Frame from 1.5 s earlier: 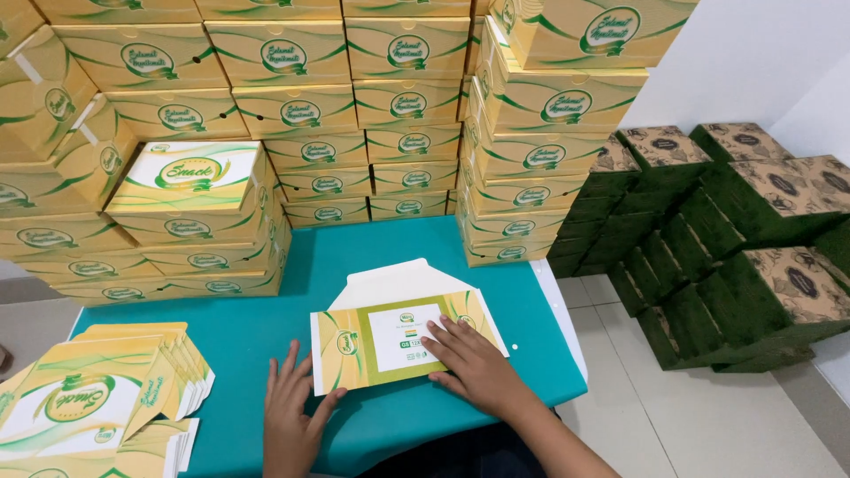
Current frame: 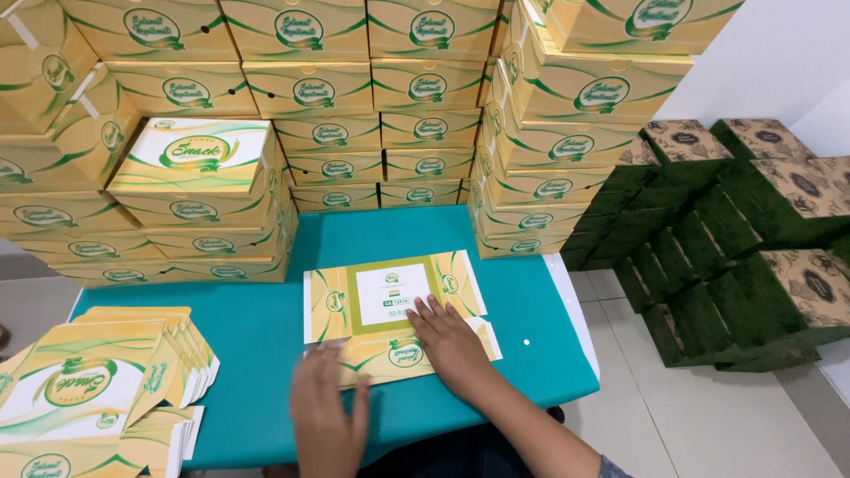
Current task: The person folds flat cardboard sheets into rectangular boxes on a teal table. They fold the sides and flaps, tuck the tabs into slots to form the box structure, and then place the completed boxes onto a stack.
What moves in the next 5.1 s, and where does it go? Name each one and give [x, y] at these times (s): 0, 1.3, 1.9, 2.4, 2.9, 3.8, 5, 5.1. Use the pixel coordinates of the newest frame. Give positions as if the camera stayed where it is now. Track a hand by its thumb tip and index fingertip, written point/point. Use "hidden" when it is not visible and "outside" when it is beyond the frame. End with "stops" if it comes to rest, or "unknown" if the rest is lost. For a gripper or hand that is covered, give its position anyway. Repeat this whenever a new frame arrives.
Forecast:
yellow and white cardboard snack box blank: [397, 316] [398, 320] [399, 318] [400, 320] [399, 319] [397, 322] [391, 344] [394, 345]
left hand: [366, 378]/[337, 347] [443, 457]/[387, 362] [403, 449]/[347, 368] [406, 421]/[389, 366] [422, 429]/[381, 363] [320, 375]/[306, 357] [260, 420]/[254, 398] [258, 431]/[277, 406]
right hand: [418, 338]/[408, 310] [443, 408]/[447, 355] [397, 423]/[388, 367] [395, 419]/[390, 364] [456, 399]/[451, 355] [473, 294]/[463, 294] [376, 427]/[376, 374] [380, 430]/[379, 376]

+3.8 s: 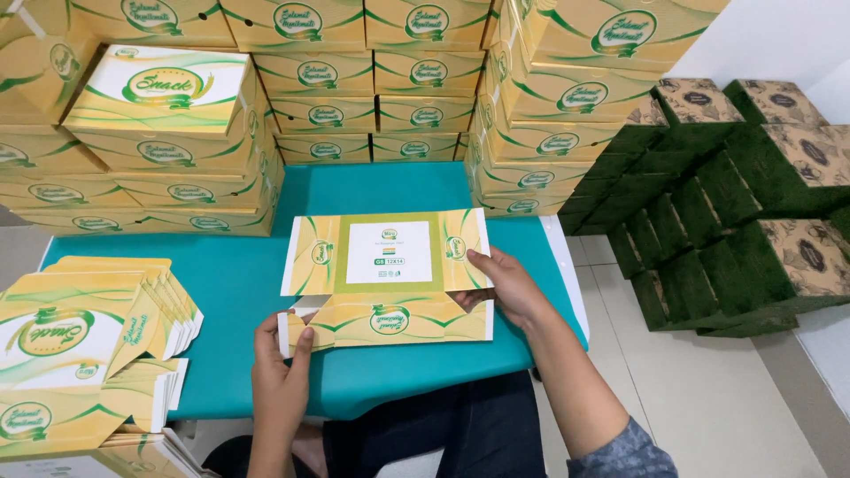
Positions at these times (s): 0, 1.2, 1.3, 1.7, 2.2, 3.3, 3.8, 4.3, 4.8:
yellow and white cardboard snack box blank: [388, 279] [381, 301] [384, 302] [389, 306] [391, 304] [396, 298] [396, 298] [396, 296] [396, 287]
left hand: [307, 330]/[292, 313] [245, 373]/[239, 352] [243, 384]/[263, 360] [231, 407]/[257, 359] [264, 354]/[258, 365] [287, 385]/[248, 338] [286, 378]/[275, 350] [298, 383]/[295, 348] [313, 383]/[289, 342]
right hand: [467, 253]/[456, 253] [364, 382]/[365, 331] [368, 385]/[368, 333] [374, 385]/[374, 332] [380, 385]/[383, 335] [278, 398]/[265, 357] [327, 396]/[300, 355] [358, 410]/[343, 378] [360, 321]/[360, 303]

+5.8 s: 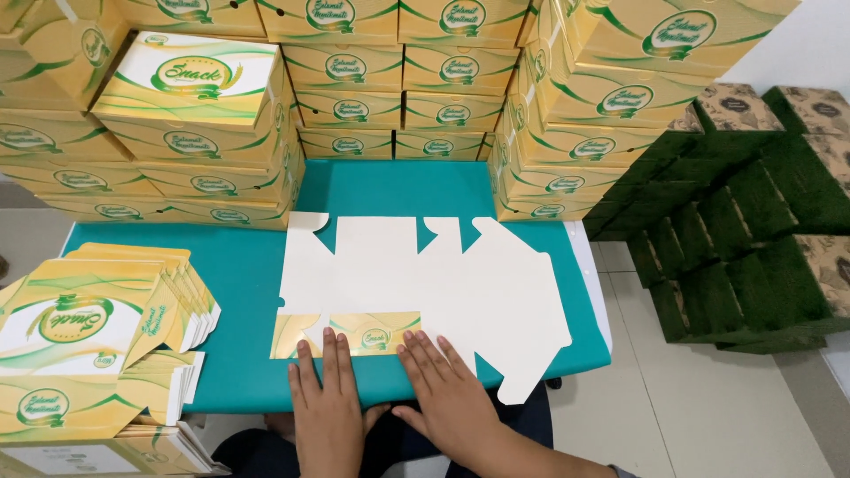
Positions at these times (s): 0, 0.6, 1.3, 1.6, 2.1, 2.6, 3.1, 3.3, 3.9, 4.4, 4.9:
yellow and white cardboard snack box blank: [420, 292] [419, 291] [422, 288] [422, 288] [423, 288] [423, 289] [424, 289] [422, 288] [422, 288] [421, 289] [446, 306]
left hand: [390, 405]/[340, 334] [356, 380]/[343, 335] [415, 410]/[375, 328] [463, 402]/[421, 326] [465, 407]/[435, 326] [438, 378]/[432, 327] [466, 401]/[456, 330] [484, 407]/[459, 329] [502, 402]/[487, 335] [502, 395]/[491, 334] [467, 411]/[450, 389]
right hand: [391, 411]/[399, 347] [358, 383]/[345, 333] [470, 403]/[453, 361] [461, 330]/[472, 293] [457, 393]/[459, 342] [436, 388]/[434, 336] [525, 391]/[506, 347] [523, 368]/[506, 339] [486, 355]/[484, 316] [520, 368]/[529, 316] [544, 410]/[538, 376]

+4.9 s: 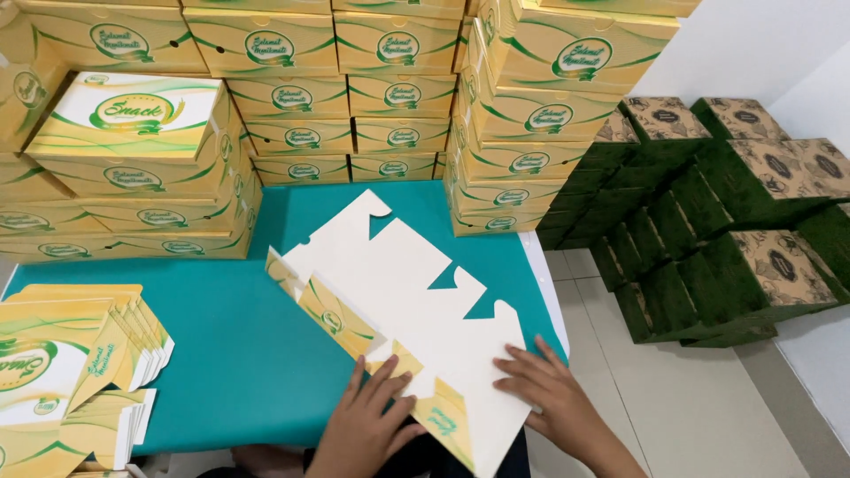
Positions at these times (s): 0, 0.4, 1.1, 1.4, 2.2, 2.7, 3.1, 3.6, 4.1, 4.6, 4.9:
yellow and white cardboard snack box blank: [402, 323] [392, 315] [387, 298] [386, 298] [382, 299] [352, 357] [397, 357] [398, 336] [394, 332] stops
left hand: [426, 427]/[408, 406] [337, 446]/[337, 406] [345, 429]/[339, 424] [327, 433]/[337, 425] [323, 440]/[331, 423] outside/[212, 466] [256, 414]/[245, 372] [285, 402]/[262, 370] [300, 414]/[279, 379] [282, 420]/[272, 379] [309, 416]/[270, 380]
right hand: [503, 419]/[494, 385] [378, 462]/[377, 413] [359, 431]/[341, 399] [368, 430]/[343, 400] [427, 411]/[400, 386] [391, 445]/[364, 434] [345, 456]/[325, 443] [303, 379]/[300, 372] [299, 403]/[283, 360] [274, 424]/[273, 365] [316, 422]/[326, 357]

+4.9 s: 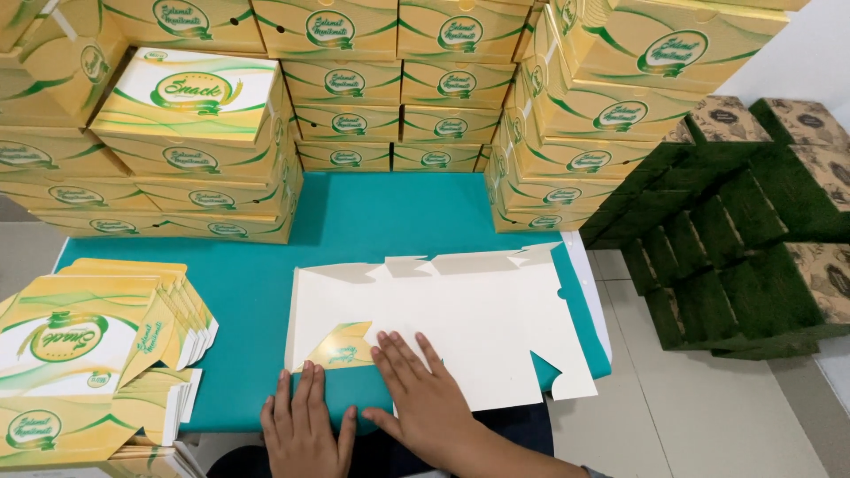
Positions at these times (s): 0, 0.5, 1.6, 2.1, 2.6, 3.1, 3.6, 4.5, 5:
yellow and white cardboard snack box blank: [436, 325] [435, 325] [436, 322] [436, 321] [438, 318] [436, 318] [410, 320] stops
left hand: [354, 405]/[317, 366] [346, 410]/[320, 368] [399, 380]/[392, 345] [405, 389]/[393, 344] [395, 390]/[394, 344] [434, 395]/[419, 343] [430, 419]/[384, 353] [437, 400]/[427, 348] [458, 414]/[426, 347]
right hand: [362, 412]/[372, 347] [345, 427]/[333, 358] [412, 339]/[423, 295] [403, 379]/[394, 338] [405, 410]/[398, 355] [477, 413]/[459, 360] [487, 390]/[472, 369] [427, 398]/[428, 348] [484, 394]/[481, 349]

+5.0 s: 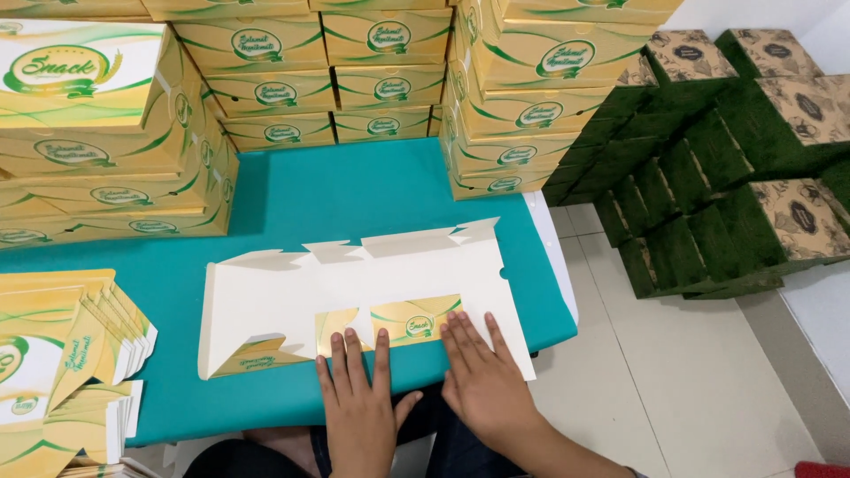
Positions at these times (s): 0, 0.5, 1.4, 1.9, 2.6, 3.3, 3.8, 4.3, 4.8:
yellow and white cardboard snack box blank: [361, 300] [361, 299] [363, 299] [363, 299] [355, 297] [353, 299] [349, 298] [346, 299] [342, 298]
left hand: [424, 393]/[383, 330] [421, 389]/[383, 329] [499, 396]/[481, 320] [500, 398]/[483, 319] [437, 348]/[430, 302] [419, 318]/[424, 314] [420, 323]/[428, 317] [402, 363]/[414, 352] [335, 356]/[326, 337]
right hand: [448, 371]/[441, 326] [430, 383]/[425, 332] [492, 314]/[513, 268] [492, 337]/[504, 288] [484, 329]/[475, 307] [465, 320]/[463, 299] [453, 326]/[440, 306] [434, 328]/[438, 318] [433, 329]/[437, 320]

